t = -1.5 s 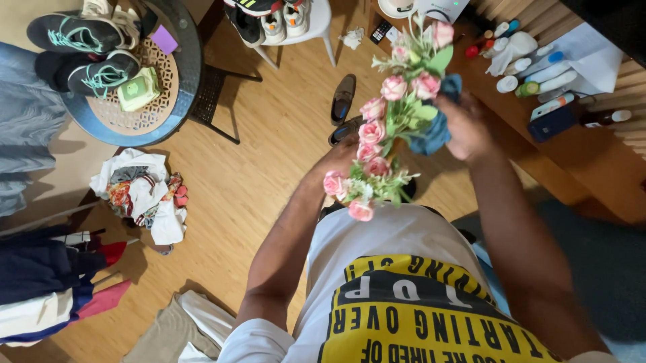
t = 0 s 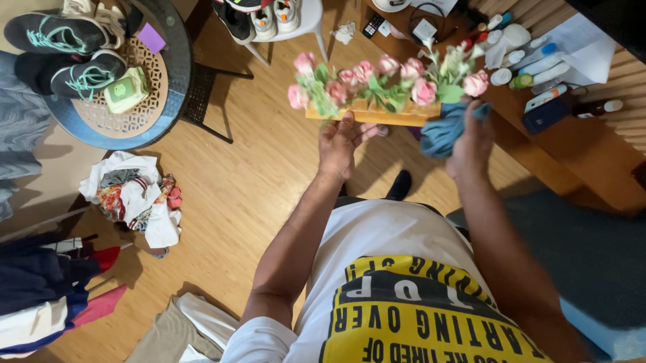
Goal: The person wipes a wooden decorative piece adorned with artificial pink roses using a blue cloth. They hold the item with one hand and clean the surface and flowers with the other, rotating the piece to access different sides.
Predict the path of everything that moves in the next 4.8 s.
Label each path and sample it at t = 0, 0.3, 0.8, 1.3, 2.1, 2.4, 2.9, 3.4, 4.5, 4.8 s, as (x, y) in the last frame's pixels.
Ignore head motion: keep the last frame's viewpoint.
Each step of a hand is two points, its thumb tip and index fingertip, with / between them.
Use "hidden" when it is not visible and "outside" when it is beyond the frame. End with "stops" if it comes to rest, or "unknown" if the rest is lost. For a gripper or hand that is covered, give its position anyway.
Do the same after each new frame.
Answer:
wooden planter with pink artificial roses: (384, 93) (387, 100) (391, 100) (370, 98) (401, 119) (410, 119) (409, 107) (412, 102) (411, 98) (428, 114)
blue cloth: (446, 129) (468, 126) (435, 153) (442, 135) (441, 81) (443, 66) (449, 71) hidden (439, 142) (457, 113)
left hand: (349, 112)/(354, 113) (352, 112)/(355, 120) (356, 110)/(362, 112) (360, 101)/(345, 83) (402, 124)/(402, 105) (399, 122)/(391, 94) (408, 117)/(396, 85) (401, 105)/(395, 83) (399, 99)/(398, 79) (421, 110)/(418, 88)
right hand: (471, 102)/(456, 109) (481, 91)/(472, 94) (444, 133)/(455, 121) (428, 149)/(427, 137) (435, 87)/(442, 70) (444, 70)/(443, 52) (446, 84)/(453, 52) (418, 145)/(447, 108) (420, 156)/(430, 131) (450, 121)/(455, 108)

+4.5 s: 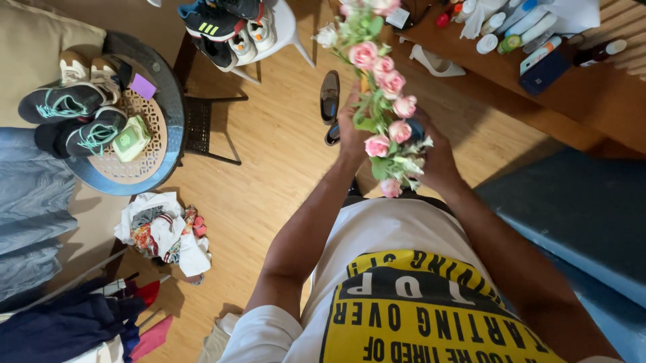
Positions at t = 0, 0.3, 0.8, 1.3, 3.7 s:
wooden planter with pink artificial roses: (381, 93) (400, 105) (378, 94) (367, 88) (455, 143)
blue cloth: (416, 131) (431, 97) (425, 127) (400, 170) (460, 182)
left hand: (369, 97)/(365, 77) (392, 103)/(385, 82) (358, 90)/(362, 78) (359, 96)/(346, 89) (389, 120)/(392, 119)
right hand: (400, 149)/(404, 122) (425, 107)/(428, 92) (424, 144)/(421, 124) (396, 145)/(404, 161) (477, 160)/(474, 168)

